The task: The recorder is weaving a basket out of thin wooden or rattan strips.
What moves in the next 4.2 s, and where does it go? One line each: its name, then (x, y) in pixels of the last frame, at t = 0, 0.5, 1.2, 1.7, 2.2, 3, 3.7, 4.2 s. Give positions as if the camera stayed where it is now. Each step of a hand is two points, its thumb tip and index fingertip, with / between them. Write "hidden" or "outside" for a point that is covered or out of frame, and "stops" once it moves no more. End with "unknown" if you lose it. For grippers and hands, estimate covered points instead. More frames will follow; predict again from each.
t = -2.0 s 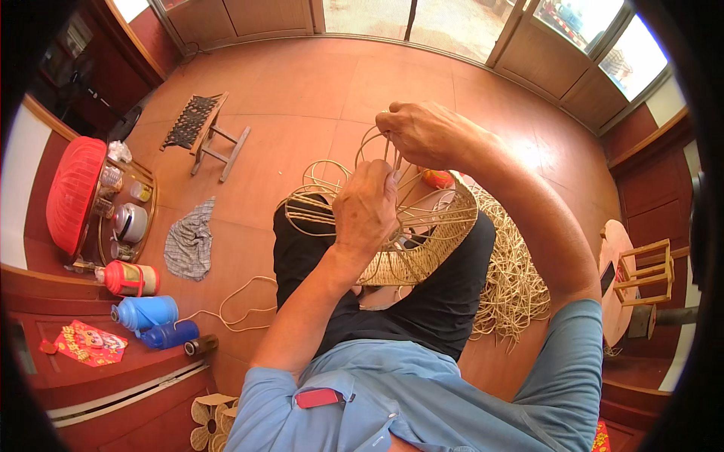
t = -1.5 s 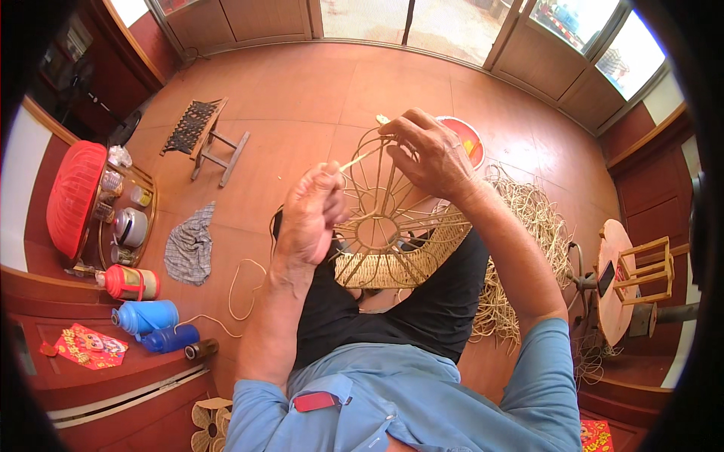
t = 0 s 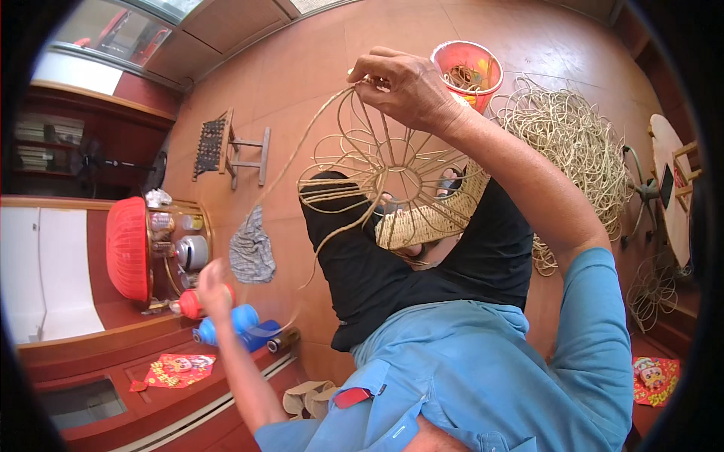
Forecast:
partly woven wire basket frame: (398, 183) (402, 181) (397, 185) (398, 183) (400, 183) (392, 185) (413, 173) (412, 175)
long rattan weaving strand: (283, 167) (306, 226) (344, 191) (320, 128) (351, 146) (354, 139) (347, 137) (364, 180)
left hand: (216, 266)/(218, 260) (267, 260)/(267, 258) (333, 223)/(325, 206) (285, 182)/(282, 167) (358, 78)/(359, 80) (362, 117)/(372, 123) (380, 174)/(375, 176) (382, 178)/(380, 176)
right hand: (363, 87)/(359, 80) (362, 78)/(360, 70) (362, 82)/(361, 75) (366, 82)/(362, 76) (371, 85)/(372, 71) (401, 97)/(394, 88) (400, 184)/(388, 171) (395, 174)/(388, 182)

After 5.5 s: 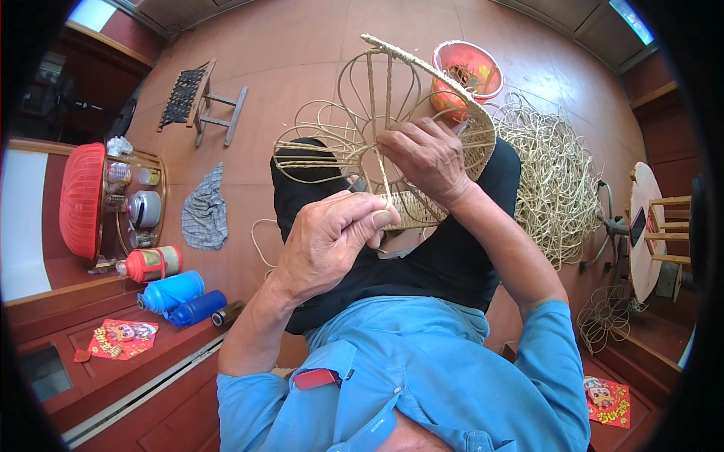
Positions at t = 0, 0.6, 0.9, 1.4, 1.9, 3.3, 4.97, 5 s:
long rattan weaving strand: (386, 185) (231, 201) (223, 219) (344, 186) (239, 234) (315, 104) (308, 175) (309, 174)
left hand: (387, 218)/(391, 212) (90, 268)/(104, 278) (80, 339)/(80, 346) (355, 218)/(352, 209) (134, 307)/(132, 310) (369, 126)/(364, 123) (379, 160)/(377, 155) (376, 160)/(374, 154)

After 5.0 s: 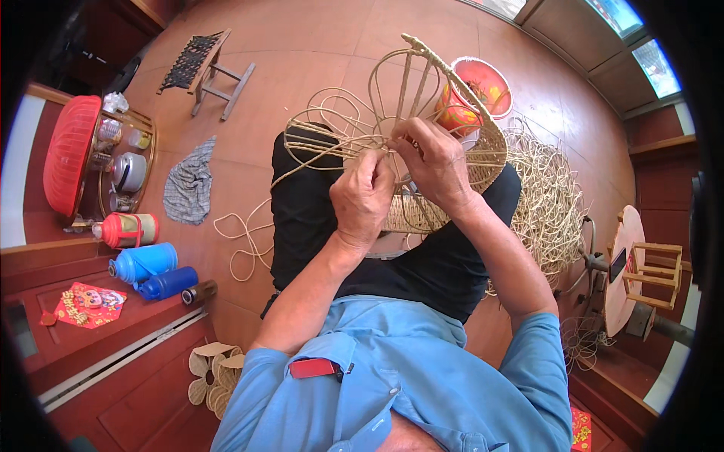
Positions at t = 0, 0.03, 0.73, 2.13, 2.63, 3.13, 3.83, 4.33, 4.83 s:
long rattan weaving strand: (311, 162) (312, 160) (296, 171) (290, 178) (312, 173) (310, 175) (307, 172) (310, 168) (305, 163)
left hand: (385, 159)/(384, 154) (382, 159)/(381, 152) (377, 147)/(376, 134) (373, 144)/(374, 138) (391, 184)/(391, 161) (395, 152)/(400, 152) (386, 150)/(386, 147) (385, 151)/(378, 146) (377, 147)/(374, 143)

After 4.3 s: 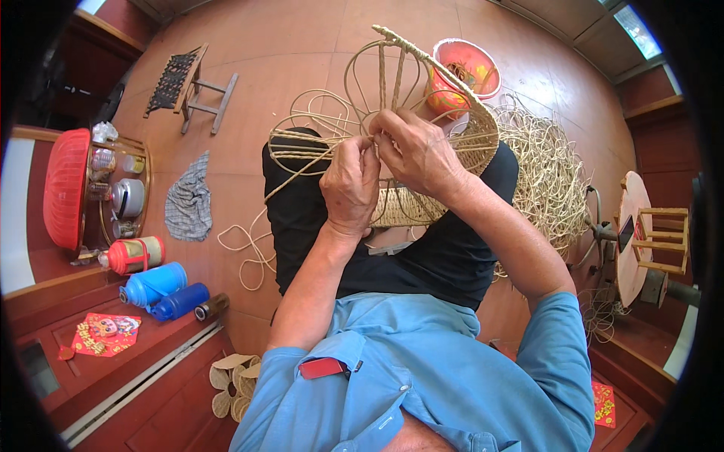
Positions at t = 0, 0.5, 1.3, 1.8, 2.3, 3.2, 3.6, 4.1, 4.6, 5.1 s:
long rattan weaving strand: (300, 173) (294, 169) (274, 178) (362, 102) (309, 143) (304, 151) (305, 147) (347, 196) (371, 169) (279, 220)
left hand: (373, 145)/(365, 142) (365, 142)/(361, 139) (347, 133)/(346, 124) (355, 81)/(356, 73) (378, 179)/(367, 153) (388, 165)/(395, 162) (389, 147)/(397, 151) (335, 226)/(341, 248) (375, 189)/(379, 218) (249, 297)/(243, 303)
right hand: (380, 138)/(381, 130) (385, 150)/(376, 133) (377, 142)/(379, 132) (379, 142)/(373, 132) (379, 142)/(378, 132) (379, 134)/(379, 127) (379, 133)/(380, 127) (378, 139)/(379, 132) (378, 152)/(379, 143) (368, 130)/(373, 125)

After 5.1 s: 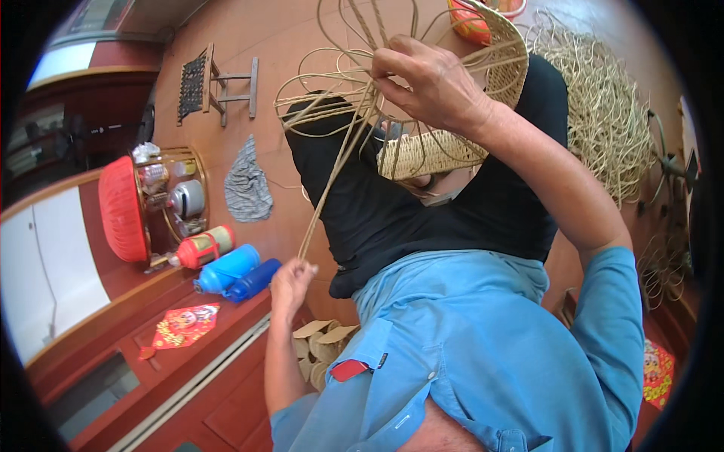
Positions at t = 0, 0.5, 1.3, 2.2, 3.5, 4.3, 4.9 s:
long rattan weaving strand: (330, 186) (310, 186) (296, 204) (354, 56) (372, 82) (254, 111) (310, 78)
left hand: (312, 268)/(307, 275) (270, 269)/(259, 250) (250, 305)/(248, 312) (339, 37)/(326, 41) (370, 107)/(371, 95) (161, 143)/(165, 133) (306, 111)/(315, 88)

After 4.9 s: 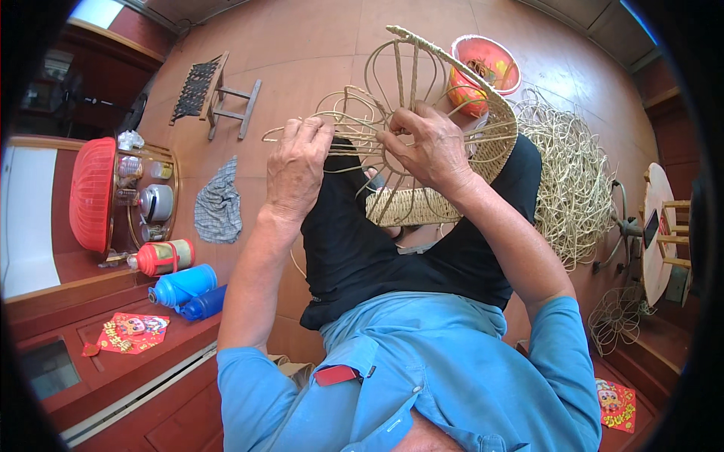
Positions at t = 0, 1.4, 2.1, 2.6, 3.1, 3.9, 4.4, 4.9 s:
partly woven wire basket frame: (403, 144) (402, 144) (404, 146) (409, 139) (419, 120) (415, 101) (403, 152) (411, 161)
long rattan weaving strand: (328, 114) (324, 115) (328, 189) (326, 194) (277, 167) (289, 191) (376, 128) (328, 141)
left hand: (316, 144)/(329, 125) (327, 148)/(338, 134) (374, 217)/(380, 206) (276, 213)/(248, 185) (194, 230)/(191, 223) (212, 250)/(211, 253) (366, 136)/(361, 123) (252, 159)/(261, 150)
right hand: (384, 133)/(398, 130) (382, 135)/(397, 131) (386, 151)/(396, 127) (385, 130)/(408, 117) (395, 101)/(420, 96) (397, 79)/(421, 83) (409, 135)/(421, 145) (423, 149)/(424, 149)

